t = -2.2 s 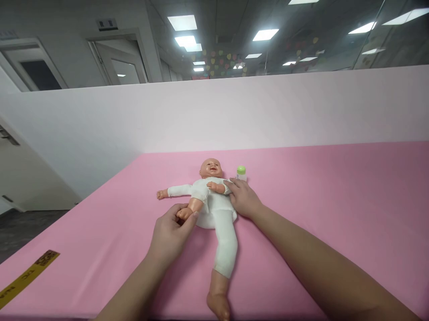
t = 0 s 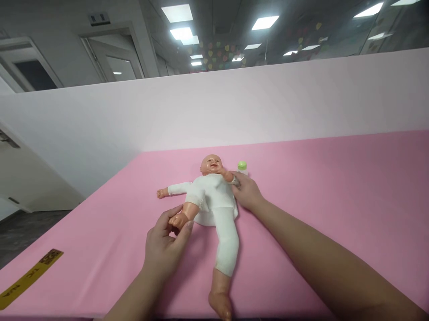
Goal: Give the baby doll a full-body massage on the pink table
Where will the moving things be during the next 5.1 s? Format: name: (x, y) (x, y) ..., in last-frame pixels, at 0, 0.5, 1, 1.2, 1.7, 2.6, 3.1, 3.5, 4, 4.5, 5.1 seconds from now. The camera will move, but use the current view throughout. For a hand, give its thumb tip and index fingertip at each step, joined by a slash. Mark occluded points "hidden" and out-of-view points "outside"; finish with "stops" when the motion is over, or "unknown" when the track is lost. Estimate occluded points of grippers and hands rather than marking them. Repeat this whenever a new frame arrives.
left hand: (189, 221)/(181, 208) (161, 281)/(155, 262) (165, 251)/(157, 236) (180, 229)/(173, 217) (188, 215)/(183, 206) (181, 293)/(178, 265) (185, 308)/(181, 277) (169, 251)/(174, 248) (185, 186)/(185, 183) (175, 193)/(170, 186) (176, 184)/(169, 184)
right hand: (233, 185)/(227, 175) (250, 179)/(253, 176) (247, 176)/(258, 165) (240, 179)/(242, 162) (225, 190)/(216, 185) (256, 179)/(266, 168) (255, 179)/(264, 166) (245, 177)/(248, 163) (223, 285)/(215, 250) (224, 310)/(219, 266) (232, 290)/(242, 241)

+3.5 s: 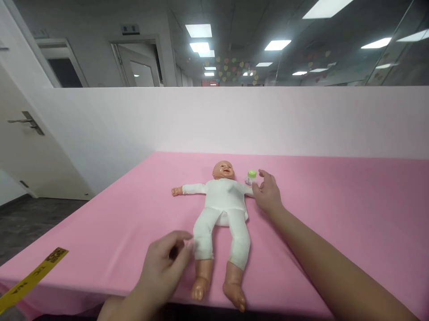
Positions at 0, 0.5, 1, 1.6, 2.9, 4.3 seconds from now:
left hand: (188, 242)/(191, 241) (197, 187)/(196, 185) (185, 193)/(181, 186) (188, 185)/(181, 184) (210, 183)/(209, 180) (197, 178)/(198, 178)
right hand: (255, 185)/(258, 173) (237, 276)/(230, 245) (232, 304)/(229, 263) (241, 286)/(253, 242) (245, 241)/(239, 219) (257, 292)/(240, 264)

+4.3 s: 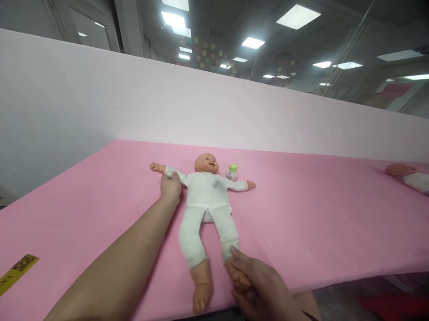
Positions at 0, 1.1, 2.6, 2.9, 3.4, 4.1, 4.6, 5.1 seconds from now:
left hand: (176, 172)/(177, 173) (204, 187)/(213, 176) (194, 183)/(200, 171) (199, 186)/(207, 172) (201, 186)/(208, 172) (182, 175)/(180, 176) (197, 181)/(204, 174) (203, 186)/(211, 180)
right hand: (244, 285)/(229, 261) (226, 217)/(220, 199) (245, 254)/(236, 230) (236, 221)/(230, 202) (238, 226)/(234, 206) (256, 287)/(238, 263) (254, 256)/(248, 229) (234, 222)/(229, 203)

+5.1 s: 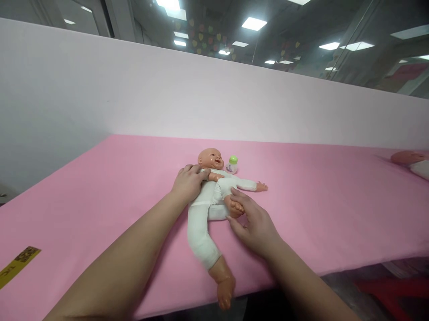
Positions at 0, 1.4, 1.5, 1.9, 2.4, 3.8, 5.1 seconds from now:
left hand: (203, 179)/(210, 173) (193, 174)/(198, 163) (194, 175)/(200, 164) (195, 176)/(203, 165) (185, 168)/(183, 164) (195, 175)/(202, 167) (183, 168)/(178, 167)
right hand: (234, 215)/(229, 196) (241, 238)/(235, 216) (236, 227)/(231, 206) (229, 217)/(224, 199) (256, 264)/(250, 241) (227, 206)/(225, 189) (249, 270)/(239, 248)

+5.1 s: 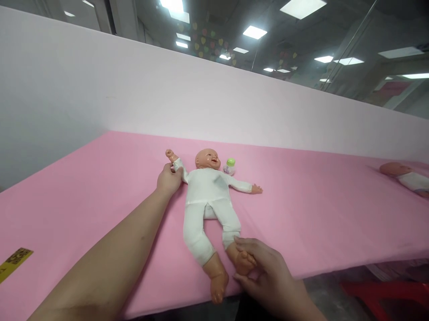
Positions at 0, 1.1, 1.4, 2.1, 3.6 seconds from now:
left hand: (181, 168)/(176, 166) (199, 177)/(197, 163) (186, 168)/(181, 163) (165, 168)/(158, 162) (213, 179)/(206, 168)
right hand: (243, 269)/(234, 247) (225, 212)/(225, 197) (241, 251)/(238, 230) (243, 275)/(231, 260) (213, 179)/(213, 177)

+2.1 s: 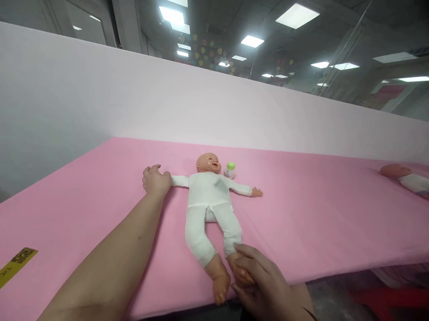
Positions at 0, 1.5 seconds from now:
left hand: (167, 172)/(160, 166) (213, 182)/(206, 172)
right hand: (244, 278)/(232, 262) (213, 183)/(213, 180)

